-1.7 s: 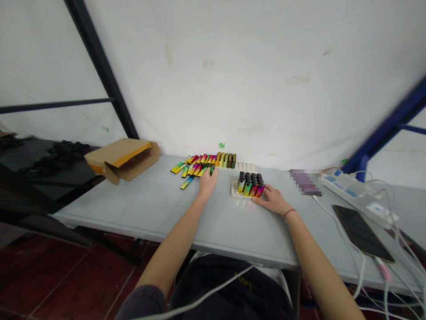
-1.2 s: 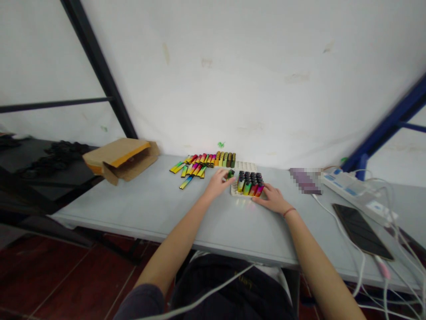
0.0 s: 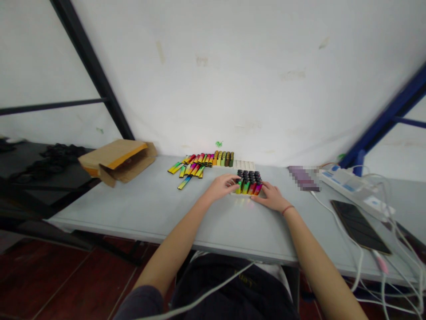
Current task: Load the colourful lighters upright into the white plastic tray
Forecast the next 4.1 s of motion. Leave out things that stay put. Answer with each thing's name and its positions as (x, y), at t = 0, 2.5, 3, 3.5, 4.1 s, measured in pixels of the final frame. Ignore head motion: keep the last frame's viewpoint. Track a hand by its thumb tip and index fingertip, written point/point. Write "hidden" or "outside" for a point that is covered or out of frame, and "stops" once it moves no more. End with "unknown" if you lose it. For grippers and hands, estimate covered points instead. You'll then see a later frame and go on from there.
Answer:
blue and yellow lighter: (184, 182) (220, 181) stops
left hand: (240, 186)/(241, 180) (222, 168)/(224, 178) (215, 165)/(220, 179) (214, 172)/(217, 179) (215, 171)/(219, 180)

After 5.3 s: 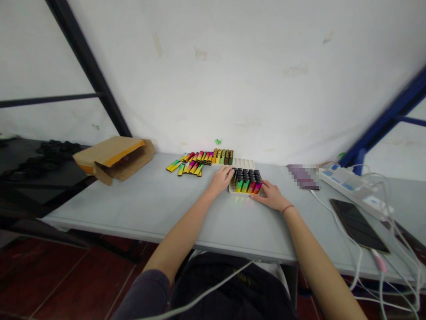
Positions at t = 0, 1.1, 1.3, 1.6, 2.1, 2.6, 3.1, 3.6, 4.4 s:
green and yellow lighter: hidden (213, 169) (213, 171) (213, 171) (216, 172) (217, 173) (217, 174) (227, 170) (233, 177)
left hand: (233, 170)/(235, 169) (211, 163)/(214, 166) (213, 161)/(215, 165) (210, 159)/(215, 168) (213, 163)/(217, 173) (213, 169)/(218, 175) (214, 166)/(219, 174) (231, 169)/(230, 168) (211, 168)/(213, 165)

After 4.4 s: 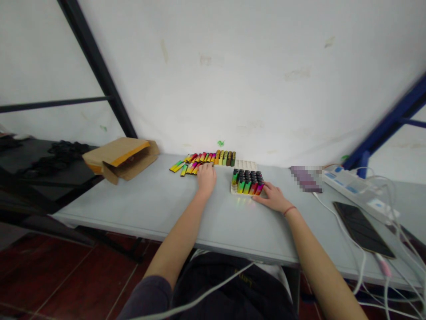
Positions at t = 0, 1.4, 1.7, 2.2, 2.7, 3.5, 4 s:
red and yellow lighter: (203, 169) (218, 173) (218, 174) (217, 173) (217, 173) (235, 178) (235, 180)
left hand: (213, 169)/(216, 166) (213, 161)/(220, 173) (216, 167)/(219, 175) (215, 168)/(217, 174) (214, 166)/(218, 174) (239, 180)/(239, 175) (209, 166)/(211, 163)

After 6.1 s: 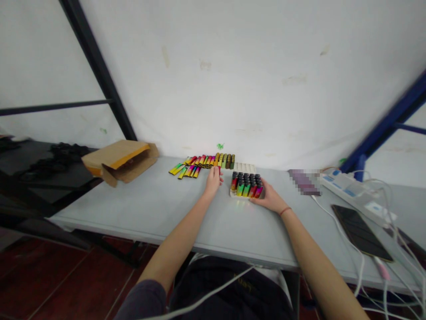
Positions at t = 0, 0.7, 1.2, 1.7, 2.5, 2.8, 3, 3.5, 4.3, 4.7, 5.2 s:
red and yellow lighter: (219, 172) (222, 178) (218, 176) (218, 177) (224, 170) (230, 174) (234, 181) (235, 184) stops
left hand: (219, 164)/(221, 170) (221, 166)/(224, 178) (214, 165)/(219, 177) (213, 168)/(218, 178) (228, 169)/(227, 170) (235, 177)/(234, 173) (236, 183)/(235, 178) (238, 183)/(235, 176) (213, 163)/(213, 160) (192, 173)/(191, 167) (200, 179)/(199, 171)

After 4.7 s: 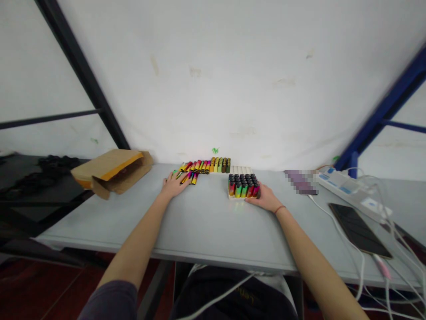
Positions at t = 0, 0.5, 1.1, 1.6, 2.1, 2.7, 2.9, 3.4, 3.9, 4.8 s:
purple and yellow lighter: (194, 179) (202, 180) (206, 180) (207, 180) (211, 183) (215, 179) (218, 178) (218, 183) stops
bunch of colourful lighters: (181, 177) (185, 180) stops
left hand: (189, 179)/(188, 173) (197, 185)/(196, 176) (193, 186)/(193, 179) (207, 189)/(210, 181) (214, 190)/(211, 190) (216, 175)/(216, 178) (223, 176)/(220, 176) (224, 185)/(221, 184) (213, 176)/(215, 187) (217, 177)/(219, 184)

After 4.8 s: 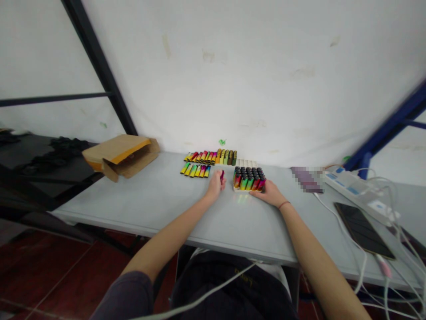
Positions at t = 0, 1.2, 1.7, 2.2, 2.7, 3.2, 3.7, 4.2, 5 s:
white plastic tray with lighters: (249, 185) (254, 186) (281, 184) (272, 178) (253, 168) (248, 162) stops
empty white plastic tray: (247, 163) (247, 163) (247, 166) (240, 181) stops
purple and yellow lighter: (222, 177) (240, 158) stops
blue and yellow lighter: (207, 171) (207, 171) (207, 171) (207, 171) (207, 171) (207, 171) (207, 171) (211, 171) (227, 170)
left hand: (222, 168)/(223, 176) (236, 170)/(239, 170) (258, 183)/(254, 174) (245, 199)/(246, 194) (244, 200)/(247, 197) (245, 200)/(248, 198) (239, 193)/(244, 191) (214, 173)/(211, 173) (227, 158)/(228, 166)
right hand: (250, 192)/(254, 185) (255, 195)/(258, 178) (278, 193)/(285, 179) (270, 187)/(279, 175) (253, 175)/(260, 166) (248, 170)/(256, 162) (245, 185)/(248, 172) (246, 194)/(247, 180) (245, 194)/(248, 180)

